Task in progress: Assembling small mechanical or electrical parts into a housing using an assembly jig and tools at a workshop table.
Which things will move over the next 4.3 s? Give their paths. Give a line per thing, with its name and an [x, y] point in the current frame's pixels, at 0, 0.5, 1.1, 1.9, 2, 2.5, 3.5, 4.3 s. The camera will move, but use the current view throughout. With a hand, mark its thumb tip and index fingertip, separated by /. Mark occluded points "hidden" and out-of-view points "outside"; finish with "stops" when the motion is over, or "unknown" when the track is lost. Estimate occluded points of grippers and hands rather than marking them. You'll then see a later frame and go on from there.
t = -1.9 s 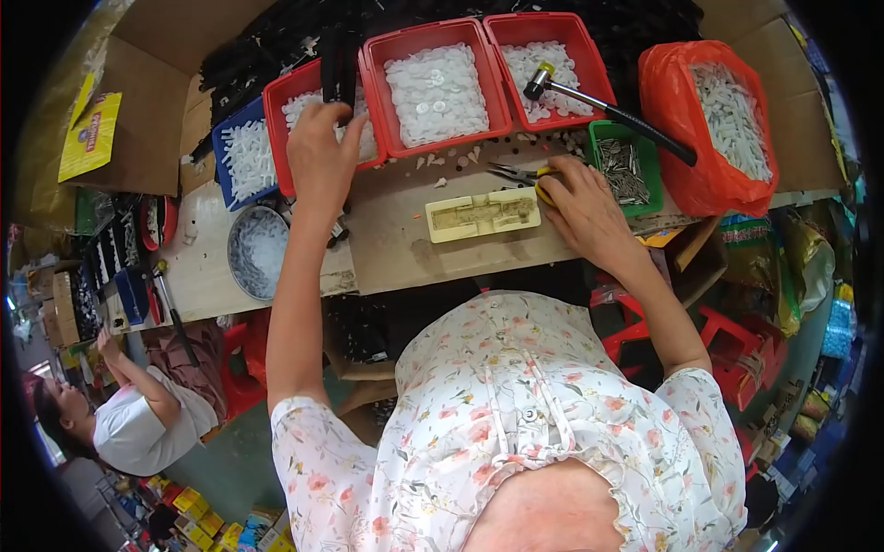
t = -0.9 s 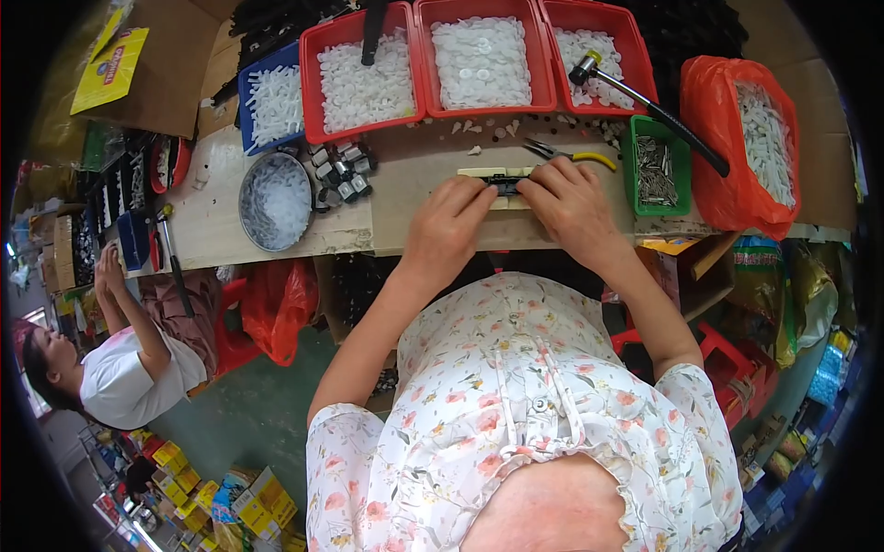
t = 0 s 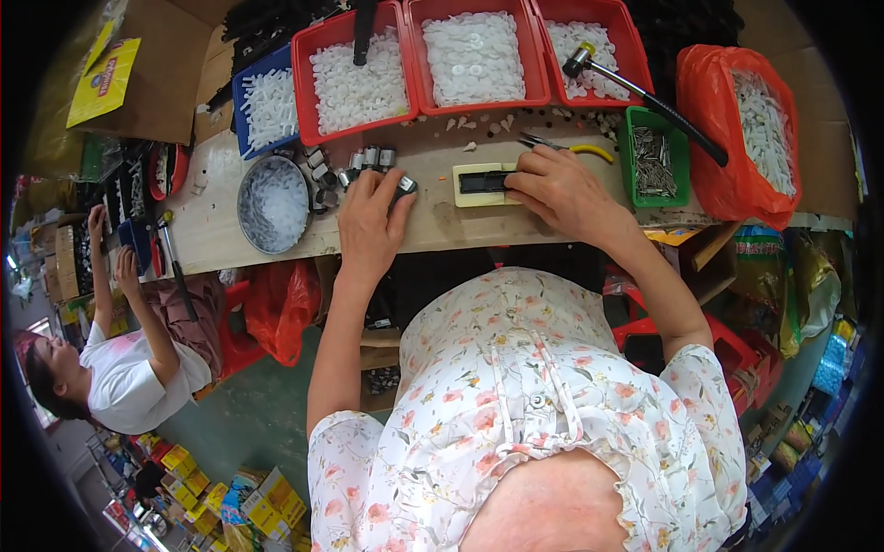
black plastic housing half: [500, 181] [507, 180] [520, 177] stops
small silver motor: hidden [407, 194] [470, 181] stops
left hand: [405, 196]/[397, 170] [394, 173]/[390, 153] [454, 191]/[448, 172] [470, 201]/[467, 184] [464, 178]/[460, 164] [377, 91]/[377, 77] [388, 93]/[386, 82] [448, 148]/[452, 132]
right hand: [518, 199]/[516, 188] [453, 208]/[456, 184] [479, 194]/[483, 171] [628, 173]/[634, 159] [650, 180]/[653, 169] [648, 166]/[654, 163] [615, 141]/[623, 138] [477, 138]/[480, 131]

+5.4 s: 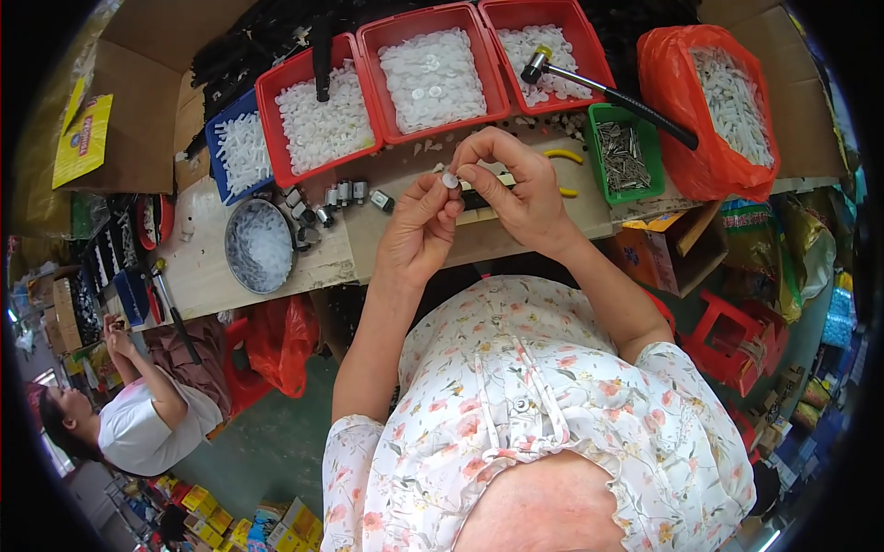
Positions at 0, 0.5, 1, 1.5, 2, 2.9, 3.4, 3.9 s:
small white plastic gear: [449, 179] [461, 187] [453, 204] [462, 200] [465, 201] [465, 201] [465, 201] hidden
flat white plastic gear: hidden hidden hidden hidden hidden hidden [471, 131] [490, 156]
thin metal pin: hidden hidden hidden hidden hidden [615, 154] [497, 132] [498, 152]
left hand: [432, 185]/[436, 175] [452, 199]/[453, 192] [459, 225]/[457, 210] [463, 225]/[466, 207] [467, 220]/[466, 206] [426, 91]/[427, 84] [462, 127]/[461, 122] [485, 154]/[486, 145]
right hand: [461, 172]/[464, 166] [478, 193]/[479, 181] [478, 202]/[478, 191] [479, 200]/[476, 188] [571, 159]/[570, 148] [622, 158]/[622, 150] [515, 148]/[513, 136] [511, 160]/[509, 150]

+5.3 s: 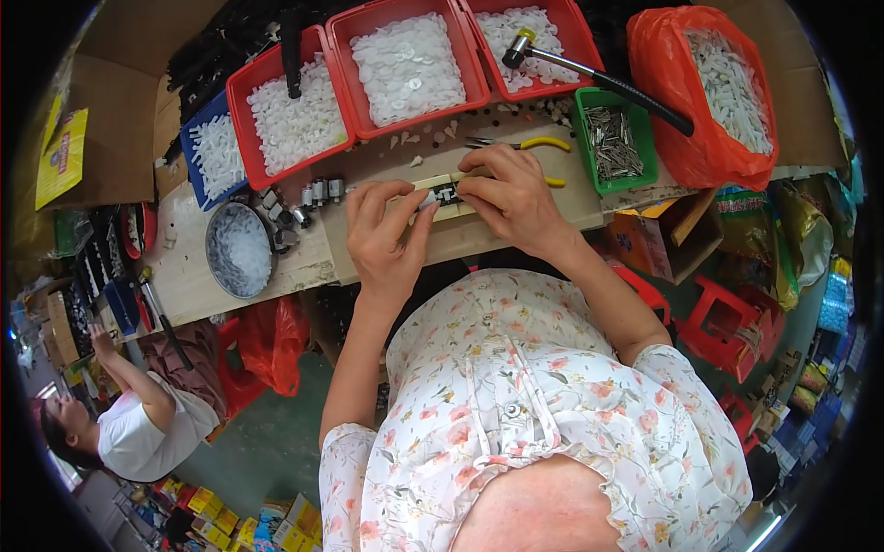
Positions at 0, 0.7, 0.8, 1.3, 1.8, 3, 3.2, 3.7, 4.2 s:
flat white plastic gear: [430, 199] hidden hidden hidden hidden [460, 193] hidden hidden hidden
round white plastic gear: hidden hidden hidden hidden hidden [537, 89] [531, 119] [520, 138] [526, 144]
thin metal pin: hidden hidden hidden hidden hidden [600, 131] [572, 135] [532, 139] hidden
left hand: [429, 206]/[423, 193] [445, 229]/[453, 204] [444, 228]/[450, 202] [444, 228]/[449, 202] [472, 181]/[476, 166] [531, 84]/[530, 84] [522, 114]/[526, 108] [504, 137]/[511, 130] [512, 142]/[520, 134]
right hand: [469, 199]/[468, 189] [476, 204]/[464, 193] [480, 205]/[464, 193] [483, 209]/[463, 193] [608, 141]/[610, 128] [607, 136]/[609, 128] [582, 139]/[582, 129] [541, 146]/[545, 131] [541, 152]/[545, 138]

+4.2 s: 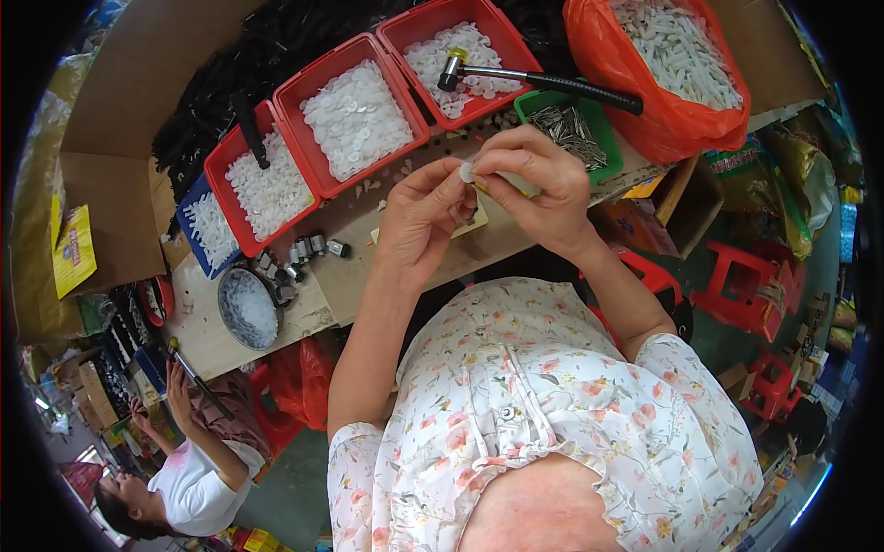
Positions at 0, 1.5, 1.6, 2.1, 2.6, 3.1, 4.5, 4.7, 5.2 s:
round white plastic gear: [467, 172] [426, 228] stops
white cross-shaped plastic rod: hidden hidden hidden hidden hidden hidden [212, 179] [200, 188] [359, 193]
white plastic sleeve: hidden hidden hidden hidden hidden hidden [688, 52] [682, 44] [378, 184]
left hand: [453, 174]/[462, 162] [434, 251]/[426, 234] [436, 252]/[429, 233] [440, 249]/[432, 230] [434, 250]/[432, 231] [430, 248]/[424, 231] [214, 186]/[210, 181] [190, 194]/[194, 190] [345, 201]/[347, 183]
right hand: [482, 176]/[480, 164] [445, 226]/[438, 215] [445, 227]/[438, 216] [446, 223]/[434, 210] [464, 223]/[440, 211] [663, 70]/[658, 52] [669, 49]/[668, 33] [670, 46]/[665, 26] [388, 194]/[386, 180]

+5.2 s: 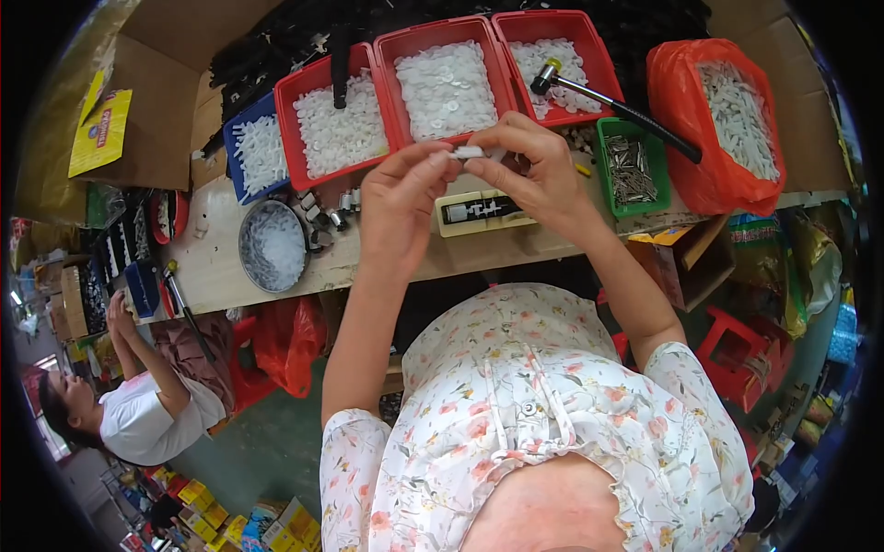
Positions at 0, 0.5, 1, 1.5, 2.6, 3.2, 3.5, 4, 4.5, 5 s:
white cross-shaped plastic rod: [449, 155] [471, 185] [288, 277] [286, 265] [278, 222] [289, 220] [296, 245] [294, 272] [299, 267] [297, 262]
white plastic sleeve: [470, 152] [479, 181] [519, 164] [519, 168] [528, 166] [530, 165] [529, 169] [511, 182] [503, 194] [498, 196]
left hand: [434, 157]/[438, 142] [473, 200]/[465, 186] [290, 272]/[284, 269] [287, 265]/[283, 263] [275, 226]/[271, 222] [283, 222]/[280, 220] [294, 245]/[290, 242] [286, 273]/[283, 272] [289, 271]/[285, 266] [290, 267]/[286, 264]
right hand: [477, 164]/[477, 151] [491, 188]/[491, 175] [520, 161]/[506, 132] [520, 166]/[508, 142] [527, 170]/[517, 150] [530, 170]/[518, 149] [527, 174]/[515, 153] [508, 188]/[500, 172] [500, 202]/[493, 185] [494, 204]/[488, 188]

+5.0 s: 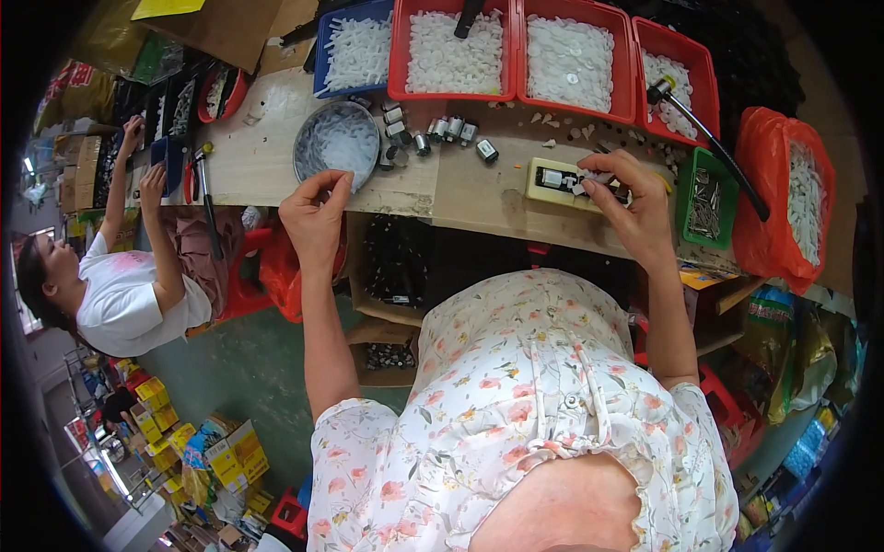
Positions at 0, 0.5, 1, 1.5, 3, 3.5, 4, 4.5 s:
white cross-shaped plastic rod: [354, 175] [410, 158] [531, 160] [547, 165] [587, 189] [592, 194] [596, 191] [600, 192]
white plastic sleeve: [595, 177] [571, 174] [564, 177] [560, 178] [601, 197] stops
left hand: [345, 178]/[341, 173] [390, 168]/[384, 156] [512, 170]/[509, 155] [528, 171]/[524, 152] [575, 192]/[580, 178] stops
right hand: [589, 183]/[588, 166] [573, 184]/[571, 162] [578, 189]/[581, 168] [586, 197]/[589, 181] [613, 216]/[616, 193] [612, 214]/[618, 192] [684, 132]/[686, 114] [714, 59]/[715, 65]

